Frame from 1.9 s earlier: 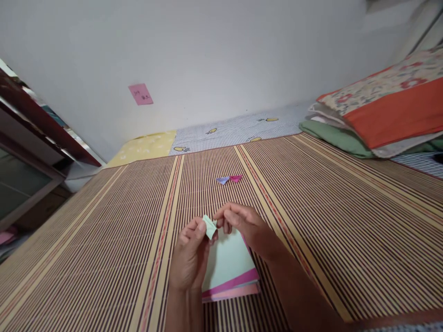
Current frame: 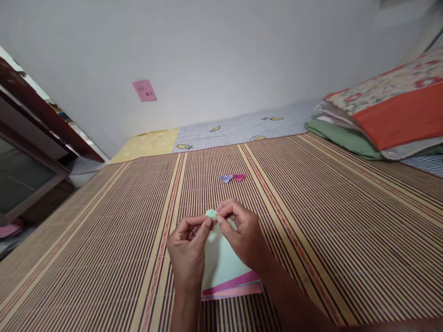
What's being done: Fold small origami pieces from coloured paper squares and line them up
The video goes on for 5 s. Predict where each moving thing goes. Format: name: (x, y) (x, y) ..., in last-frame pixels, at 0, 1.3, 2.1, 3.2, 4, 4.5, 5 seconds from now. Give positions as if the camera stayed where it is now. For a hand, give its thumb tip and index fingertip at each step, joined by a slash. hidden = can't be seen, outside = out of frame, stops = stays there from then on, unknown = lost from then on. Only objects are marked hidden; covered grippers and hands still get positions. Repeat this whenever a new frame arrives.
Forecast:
small light green origami piece: (212, 216) (214, 218) (219, 224) (214, 222) (238, 255) (224, 229) (219, 223)
left hand: (211, 219)/(207, 219) (214, 217)/(213, 227) (217, 221)/(215, 224) (211, 218)/(209, 220) (237, 242)/(230, 235) (218, 227)/(215, 221) (213, 218)/(212, 222)
right hand: (220, 217)/(220, 221) (217, 218)/(221, 230) (224, 218)/(220, 222) (229, 214)/(225, 222) (230, 232)/(234, 239) (228, 223)/(230, 222) (229, 219)/(228, 226)

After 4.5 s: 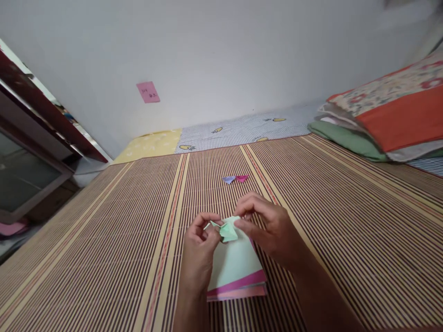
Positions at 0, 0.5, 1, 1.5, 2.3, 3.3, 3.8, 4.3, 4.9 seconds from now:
left hand: (222, 227)/(219, 221) (217, 218)/(217, 222) (223, 222)/(223, 223) (224, 222)/(225, 225) (222, 223)/(225, 224) (223, 222)/(221, 226) (227, 225)/(227, 223) (227, 225)/(229, 225) (225, 227)/(225, 220)
right hand: (232, 223)/(235, 223) (233, 219)/(233, 227) (234, 219)/(233, 226) (227, 220)/(223, 225) (237, 220)/(227, 223) (238, 228)/(233, 235) (240, 224)/(240, 229) (241, 226)/(239, 231) (234, 229)/(231, 229)

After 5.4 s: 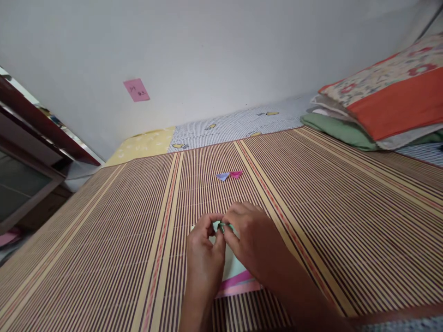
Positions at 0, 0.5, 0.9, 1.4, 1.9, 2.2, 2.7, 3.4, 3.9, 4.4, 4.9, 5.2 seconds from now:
small light green origami piece: (220, 226) (220, 222) (214, 225) (216, 227) (252, 181) (252, 171) (250, 174) stops
light green paper square: (230, 263) (230, 263) (230, 263) (230, 263) (230, 263) (230, 263) (230, 263) (214, 256) (211, 256) (210, 250) (215, 225) (218, 219)
left hand: (221, 229)/(227, 220) (218, 220)/(221, 220) (211, 220)/(211, 228) (214, 222)/(218, 223) (215, 214)/(215, 215) (217, 213)/(217, 215) (216, 213)/(216, 215) (197, 218)/(200, 220) (188, 217)/(191, 221) (192, 222)/(188, 217) (198, 219)/(199, 224) (200, 215)/(200, 222)
right hand: (230, 225)/(225, 228) (225, 222)/(222, 227) (220, 225)/(221, 232) (221, 225)/(222, 233) (254, 180)/(254, 183) (249, 169)/(250, 164) (250, 161)/(250, 156) (231, 277)/(221, 266) (227, 280)/(213, 260) (232, 242)/(227, 224) (234, 208)/(241, 217) (236, 205)/(241, 214)

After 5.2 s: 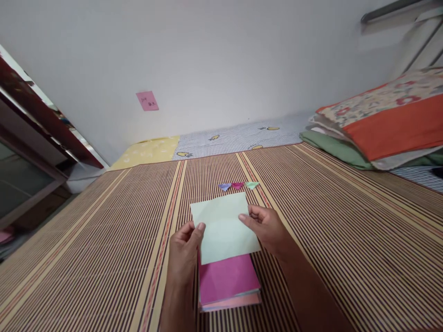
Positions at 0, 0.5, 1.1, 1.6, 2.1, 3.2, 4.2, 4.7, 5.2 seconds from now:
light green paper square: (224, 228) (219, 220) (228, 237) (236, 276) (224, 228) (219, 215) (218, 211) (217, 207) (215, 217)
left hand: (206, 223)/(205, 230) (204, 228)/(204, 231) (200, 231)/(202, 233) (233, 259)/(236, 254) (221, 228)/(221, 223) (212, 222)/(204, 218) (212, 224)/(208, 224) (207, 223)/(203, 220) (216, 226)/(209, 225)
right hand: (239, 215)/(244, 224) (242, 215)/(250, 222) (248, 216)/(246, 216) (244, 228)/(242, 237) (235, 218)/(232, 221) (229, 214)/(227, 208) (226, 220)/(226, 213) (237, 207)/(240, 213) (222, 227)/(222, 225)

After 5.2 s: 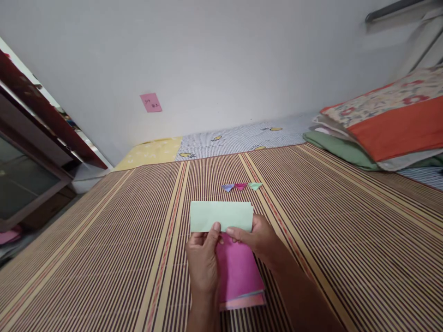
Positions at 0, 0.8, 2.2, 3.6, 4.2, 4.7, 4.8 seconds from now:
left hand: (221, 226)/(214, 225) (200, 221)/(205, 224) (219, 225)/(218, 236) (214, 221)/(218, 215) (225, 224)/(218, 212) stops
right hand: (227, 227)/(227, 225) (241, 214)/(252, 225) (242, 219)/(253, 230) (233, 223)/(240, 235) (237, 218)/(243, 229) stops

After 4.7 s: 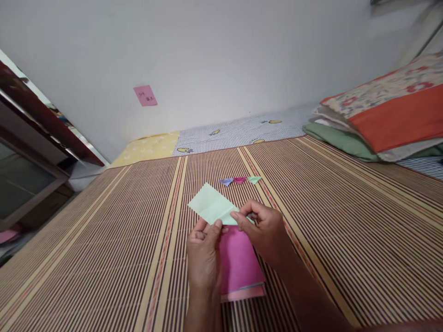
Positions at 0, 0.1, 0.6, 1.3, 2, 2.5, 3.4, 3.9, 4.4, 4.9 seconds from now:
left hand: (225, 217)/(217, 208) (225, 218)/(216, 209) (224, 216)/(216, 210) (219, 216)/(212, 212) (212, 215)/(209, 210) (221, 218)/(218, 221) (225, 217)/(226, 218) (219, 216)/(215, 214) (220, 215)/(216, 213) (217, 215)/(218, 219)
right hand: (235, 212)/(242, 224) (234, 212)/(242, 222) (234, 212)/(241, 224) (230, 219)/(239, 229) (229, 222)/(232, 232) (236, 222)/(230, 206) (240, 211)/(246, 220) (240, 209)/(247, 212) (231, 216)/(234, 224) (242, 212)/(246, 220)

